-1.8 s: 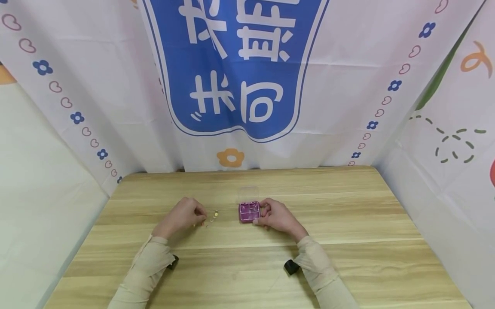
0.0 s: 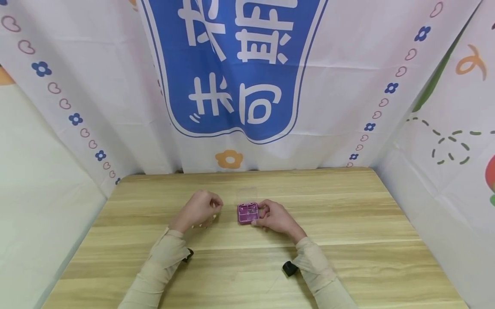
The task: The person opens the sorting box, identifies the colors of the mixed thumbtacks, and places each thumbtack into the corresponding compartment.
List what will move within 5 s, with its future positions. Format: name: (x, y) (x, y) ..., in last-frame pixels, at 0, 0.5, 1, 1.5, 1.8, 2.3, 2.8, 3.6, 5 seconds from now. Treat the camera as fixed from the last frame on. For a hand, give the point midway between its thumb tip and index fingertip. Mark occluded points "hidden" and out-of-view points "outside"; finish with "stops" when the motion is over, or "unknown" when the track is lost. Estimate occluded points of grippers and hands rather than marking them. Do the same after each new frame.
small metal thumbtack: (221, 206) (230, 205) (245, 204) (250, 205) (251, 205) hidden hidden hidden hidden
left hand: (215, 207) (224, 206) (239, 205) (245, 205) (245, 206) (243, 204) (234, 204) (214, 209) (204, 222)

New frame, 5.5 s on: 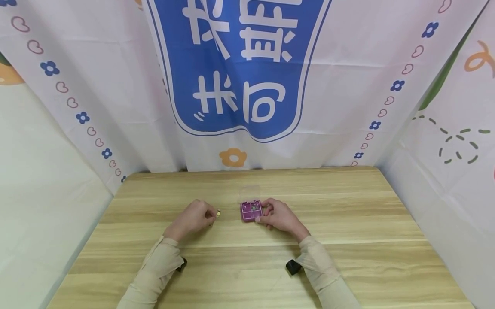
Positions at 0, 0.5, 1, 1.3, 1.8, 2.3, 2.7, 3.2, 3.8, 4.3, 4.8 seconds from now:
small metal thumbtack: (216, 218) (215, 217) (217, 217) (217, 215) (223, 210) (230, 207) (237, 207) (245, 207) hidden hidden hidden
left hand: (208, 219) (208, 219) (210, 219) (212, 217) (218, 211) (225, 210) (233, 209) (241, 209) (246, 207) stops

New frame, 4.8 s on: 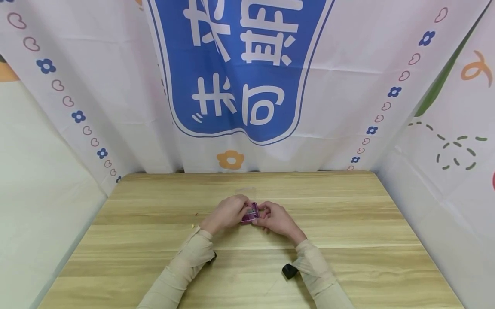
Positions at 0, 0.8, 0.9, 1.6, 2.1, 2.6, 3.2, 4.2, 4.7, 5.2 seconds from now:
small metal thumbtack: hidden hidden hidden hidden (214, 217) (214, 216) (213, 215) (218, 210) (224, 209) (232, 209)
left hand: (243, 208) (232, 207) (230, 207) (211, 213) (207, 218) (208, 217) (208, 216) (213, 211) (219, 210) (227, 212)

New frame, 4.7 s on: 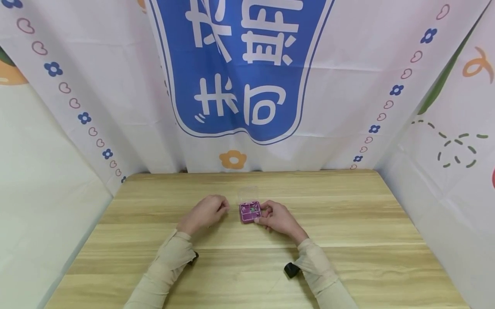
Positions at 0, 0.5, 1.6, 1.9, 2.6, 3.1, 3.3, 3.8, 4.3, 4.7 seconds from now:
small metal thumbtack: (227, 209) (234, 208) (248, 210) (250, 210) hidden hidden hidden hidden hidden hidden
left hand: (222, 210) (229, 211) (243, 212) (245, 210) (246, 209) (244, 209) (241, 209) (227, 209) (209, 216) (204, 225)

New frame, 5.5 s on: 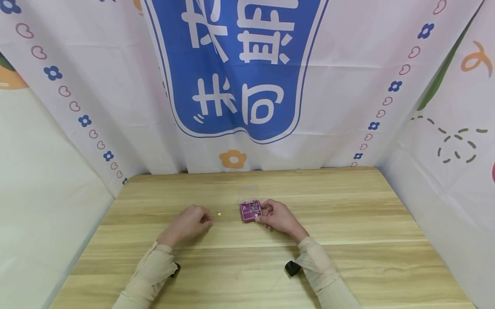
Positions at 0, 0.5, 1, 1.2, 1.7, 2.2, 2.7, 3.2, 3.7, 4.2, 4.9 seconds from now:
small metal thumbtack: (211, 223) (216, 219) (225, 214) (229, 214) (239, 212) (247, 209) (252, 209) hidden hidden hidden hidden
left hand: (204, 223) (211, 219) (219, 215) (223, 214) (234, 213) (243, 211) (247, 210) (249, 210) (246, 209) (234, 205) (217, 201)

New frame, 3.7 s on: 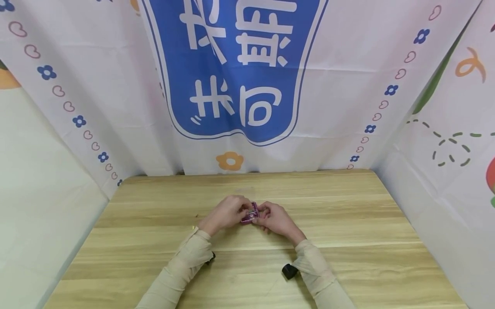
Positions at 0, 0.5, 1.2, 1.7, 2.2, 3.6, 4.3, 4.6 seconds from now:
left hand: (243, 211) (231, 207) (214, 203) (212, 213) (210, 213) (215, 211) (232, 212) (237, 212)

